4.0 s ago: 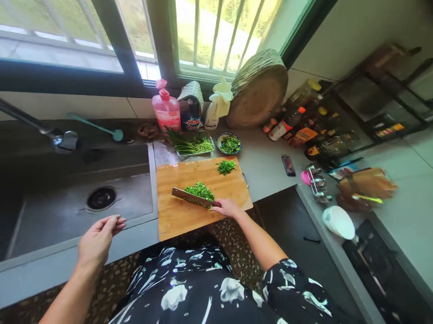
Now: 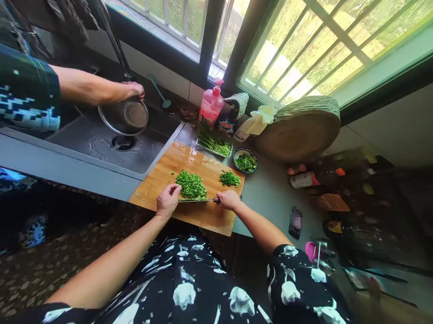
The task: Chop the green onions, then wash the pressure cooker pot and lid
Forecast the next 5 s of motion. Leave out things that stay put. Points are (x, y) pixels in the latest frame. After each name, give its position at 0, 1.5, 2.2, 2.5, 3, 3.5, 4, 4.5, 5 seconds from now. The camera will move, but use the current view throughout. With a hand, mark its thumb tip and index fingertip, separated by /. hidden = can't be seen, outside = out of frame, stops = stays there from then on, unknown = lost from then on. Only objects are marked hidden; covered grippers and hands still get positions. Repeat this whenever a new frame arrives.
cleaver with dark handle: (198, 200) (195, 183) (187, 189) (186, 182) (187, 183) (180, 188) (185, 185) (186, 182) (182, 184)
left hand: (178, 188)/(178, 188) (183, 160)/(182, 160) (184, 160)/(183, 161) (183, 159)/(182, 159) (183, 160)/(182, 160) (180, 161)/(180, 161) (182, 161)/(182, 161) (183, 158)/(183, 158) (181, 157)/(182, 158)
right hand: (216, 201)/(219, 199) (210, 197)/(215, 194) (203, 200)/(205, 200) (198, 202)/(202, 200) (197, 203)/(201, 202) (194, 205)/(198, 203) (196, 205)/(200, 203) (196, 202)/(200, 200) (196, 201)/(201, 198)

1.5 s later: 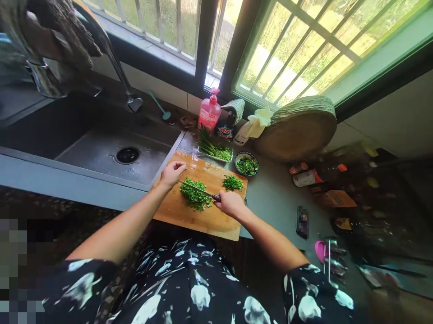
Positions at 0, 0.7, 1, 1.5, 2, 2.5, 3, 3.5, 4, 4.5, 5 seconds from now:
cleaver with dark handle: (200, 190) (192, 196) (191, 190) (191, 190) (186, 196) (190, 193) (191, 189) (188, 191) (195, 186) (205, 182) (204, 186)
left hand: (187, 168)/(185, 169) (188, 168)/(187, 168) (187, 167)/(186, 167) (186, 168)/(186, 168) (184, 169)/(184, 169) (185, 169)/(186, 169) (186, 166)/(186, 166) (185, 166)/(185, 166) (191, 164)/(192, 164) (200, 162)/(200, 162) (203, 167)/(202, 167)
right hand: (215, 202)/(220, 199) (208, 206)/(210, 205) (204, 208)/(207, 206) (202, 209)/(206, 207) (200, 211)/(204, 209) (202, 211)/(206, 209) (202, 208)/(206, 205) (202, 207)/(206, 204) (208, 203)/(212, 201) (218, 199)/(221, 197) (215, 205)/(218, 204)

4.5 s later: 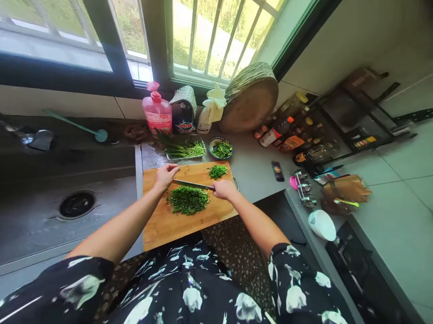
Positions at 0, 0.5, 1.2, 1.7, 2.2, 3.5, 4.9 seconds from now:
cleaver with dark handle: (194, 185) (194, 189) (198, 186) (195, 190) (192, 197) (195, 193) (203, 187)
left hand: (179, 170)/(178, 170) (183, 173)/(182, 173) (186, 171)/(185, 171) (186, 172)/(184, 172) (184, 175)/(182, 175) (190, 172)/(188, 172) (198, 169)/(196, 169)
right hand: (214, 193)/(215, 190) (213, 199)/(215, 196) (215, 195)/(217, 192) (212, 201)/(214, 198) (208, 207)/(211, 204) (209, 208)/(213, 204) (218, 202)/(219, 200)

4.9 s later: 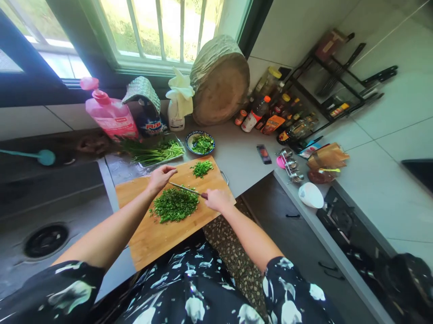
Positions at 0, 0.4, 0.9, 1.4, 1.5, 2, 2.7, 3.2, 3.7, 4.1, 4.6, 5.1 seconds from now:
cleaver with dark handle: (187, 190) (187, 197) (192, 191) (177, 198) (182, 193) (185, 203) (180, 200) (170, 197) (182, 211) (193, 223) (176, 214) (147, 227)
large pile of chopped green onions: (175, 204) (175, 204) (175, 204) (175, 204) (175, 204) (175, 204) (170, 211) stops
left hand: (178, 172)/(176, 172) (178, 176)/(176, 176) (178, 173)/(177, 174) (160, 182)/(159, 182) (153, 182)/(152, 181) (123, 217)/(122, 213) (98, 258)/(97, 255) (134, 287)/(129, 287) (130, 315)/(130, 313) outside/(108, 322) (117, 321)/(115, 320) outside
right hand: (207, 202)/(208, 198) (206, 206)/(208, 201) (207, 202)/(209, 198) (201, 204)/(202, 200) (205, 206)/(206, 201) (191, 228)/(195, 226) (199, 208)/(202, 202) (191, 189)/(190, 186) unknown

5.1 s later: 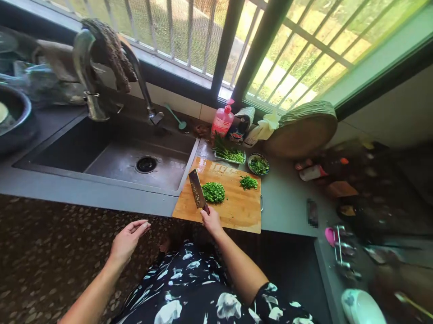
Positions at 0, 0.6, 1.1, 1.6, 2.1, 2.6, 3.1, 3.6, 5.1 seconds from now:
cleaver with dark handle: (198, 191) (244, 213) (225, 197) (224, 198) (230, 189) (218, 181) (218, 196) (218, 207) (203, 183)
left hand: (147, 223)/(146, 221) (161, 208)/(160, 207) (155, 206)/(155, 205) (162, 206)/(160, 204) (160, 206)/(158, 207) (172, 212)/(169, 211) (174, 216)/(170, 216) (172, 218)/(168, 218) (160, 224)/(157, 224)
right hand: (203, 211)/(203, 214) (236, 233)/(237, 234) (217, 217)/(219, 218) (212, 217)/(214, 218) (230, 208)/(233, 206) (236, 190)/(234, 188) (238, 206)/(237, 207) (239, 211)/(238, 211) (226, 193)/(225, 193)

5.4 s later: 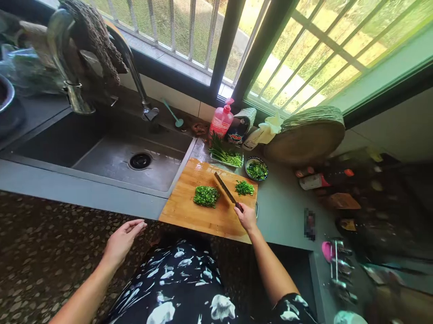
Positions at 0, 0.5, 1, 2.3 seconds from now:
cleaver with dark handle: (227, 191) (225, 203) (195, 182) (208, 180)
right hand: (235, 207)/(235, 206) (232, 222)/(234, 218) (210, 202)/(211, 196) (223, 195)/(225, 192)

